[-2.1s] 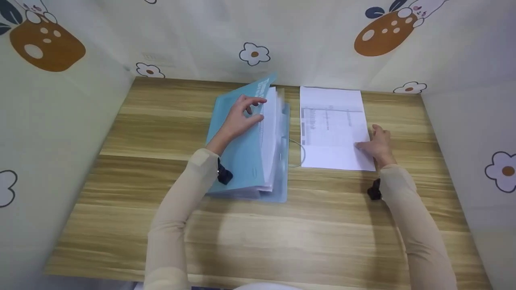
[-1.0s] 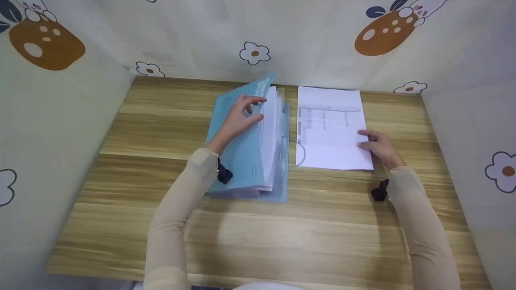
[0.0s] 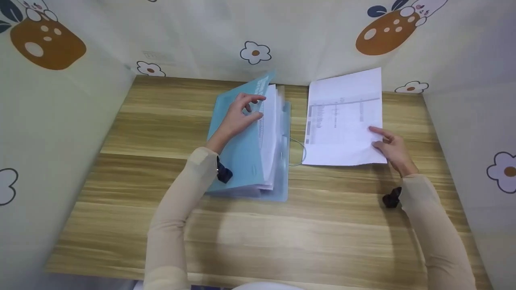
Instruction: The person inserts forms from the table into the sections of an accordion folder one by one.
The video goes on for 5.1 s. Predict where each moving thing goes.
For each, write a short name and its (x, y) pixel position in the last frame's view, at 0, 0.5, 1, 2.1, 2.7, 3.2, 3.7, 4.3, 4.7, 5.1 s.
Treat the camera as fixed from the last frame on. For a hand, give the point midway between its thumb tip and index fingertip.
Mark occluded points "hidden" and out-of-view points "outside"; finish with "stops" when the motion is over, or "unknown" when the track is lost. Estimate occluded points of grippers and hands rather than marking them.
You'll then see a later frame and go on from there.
white printed form: (344, 122) (350, 120) (339, 129) (339, 131) (335, 135) (330, 136) (327, 139) (329, 143) stops
right hand: (368, 138) (374, 139) (365, 146) (360, 152) (357, 155) (352, 155) (350, 158) (353, 162) stops

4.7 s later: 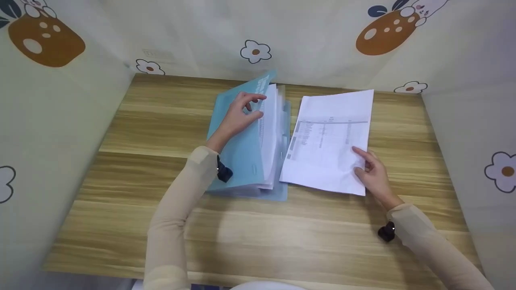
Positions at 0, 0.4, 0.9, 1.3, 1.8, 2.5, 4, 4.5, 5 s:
white printed form: (329, 142) (330, 141) (333, 142) (333, 145) (333, 149) (326, 147) (299, 139) (294, 136) (288, 136)
right hand: (351, 161) (353, 161) (353, 162) (351, 166) (352, 168) (345, 170) (325, 152) (321, 151) (307, 150)

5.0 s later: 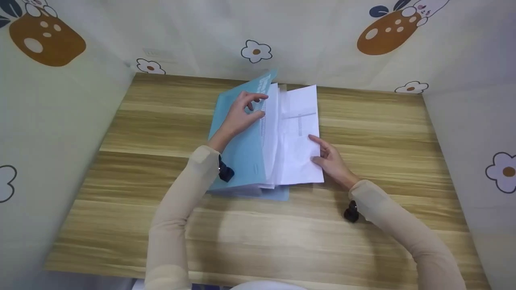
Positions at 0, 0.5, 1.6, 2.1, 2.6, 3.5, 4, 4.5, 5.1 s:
right hand: (308, 150) (299, 149) (287, 154) (285, 151) (284, 151) (275, 155) (273, 156) (277, 159) (284, 157)

